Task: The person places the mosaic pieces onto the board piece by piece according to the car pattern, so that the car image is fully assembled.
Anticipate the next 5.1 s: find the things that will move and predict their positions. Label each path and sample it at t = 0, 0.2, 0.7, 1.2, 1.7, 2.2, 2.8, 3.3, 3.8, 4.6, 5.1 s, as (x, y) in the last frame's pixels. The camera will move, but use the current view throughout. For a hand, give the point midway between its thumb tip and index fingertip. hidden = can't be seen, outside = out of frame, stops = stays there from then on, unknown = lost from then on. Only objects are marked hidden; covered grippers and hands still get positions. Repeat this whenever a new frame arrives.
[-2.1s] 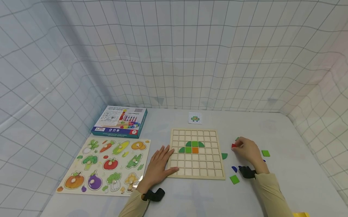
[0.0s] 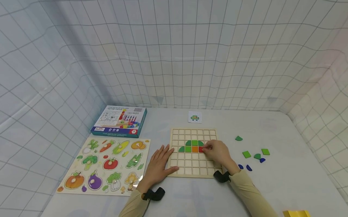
right hand: (197, 150) (197, 150) (203, 149) (227, 143) (219, 154) (220, 154) (219, 152) (219, 152) (218, 152) (220, 153) (222, 153)

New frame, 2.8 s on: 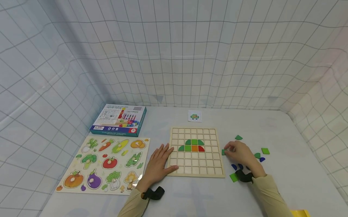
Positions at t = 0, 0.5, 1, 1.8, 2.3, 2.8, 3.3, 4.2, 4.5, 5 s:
dark green quarter-circle piece: (223, 152) (224, 152) (224, 152) (225, 155) (226, 152) (227, 151) (223, 146) (208, 149) stops
right hand: (219, 151) (219, 151) (218, 151) (220, 152) (222, 152) (222, 152) (217, 147) (203, 148) (203, 148) (205, 150)

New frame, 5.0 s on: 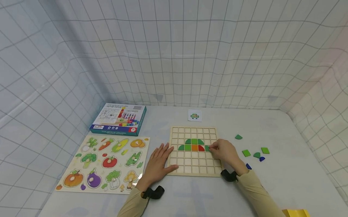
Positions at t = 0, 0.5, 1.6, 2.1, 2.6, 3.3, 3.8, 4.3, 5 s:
dark green quarter-circle piece: (238, 137) (238, 137) (237, 137) (237, 138) (232, 139) (192, 152) (181, 153) stops
right hand: (205, 150) (212, 149) (232, 137) (232, 141) (227, 140) (186, 152) (176, 152) (175, 153) (179, 153)

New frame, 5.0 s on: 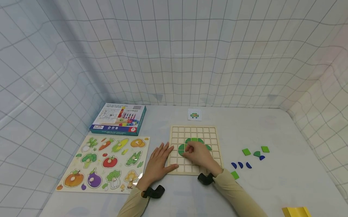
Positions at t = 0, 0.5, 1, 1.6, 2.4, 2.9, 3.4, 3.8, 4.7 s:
light green square piece: (246, 152) (246, 152) (245, 152) (244, 151) (241, 151) (216, 150) (192, 154) (188, 153) (188, 154)
right hand: (180, 153) (210, 148) (234, 149) (240, 153) (235, 152) (210, 152) (188, 153) (183, 153) (184, 153)

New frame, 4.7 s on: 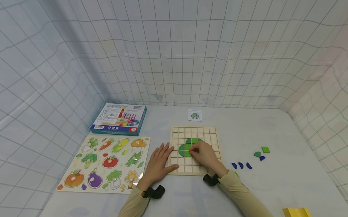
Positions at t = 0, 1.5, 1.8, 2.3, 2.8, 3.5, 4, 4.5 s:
light green square piece: (265, 149) hidden (266, 149) (263, 148) (261, 148) (238, 144) (208, 151) (196, 154)
right hand: (184, 153) (254, 146) (259, 149) (257, 150) (256, 150) (232, 145) (204, 151) (192, 152)

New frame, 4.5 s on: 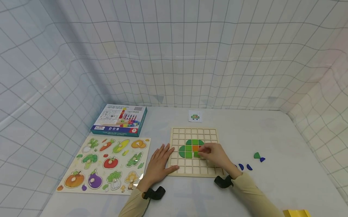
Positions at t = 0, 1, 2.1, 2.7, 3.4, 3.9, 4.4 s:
right hand: (193, 153) (191, 153) (191, 154) (219, 146) (233, 166) (229, 176) (228, 178)

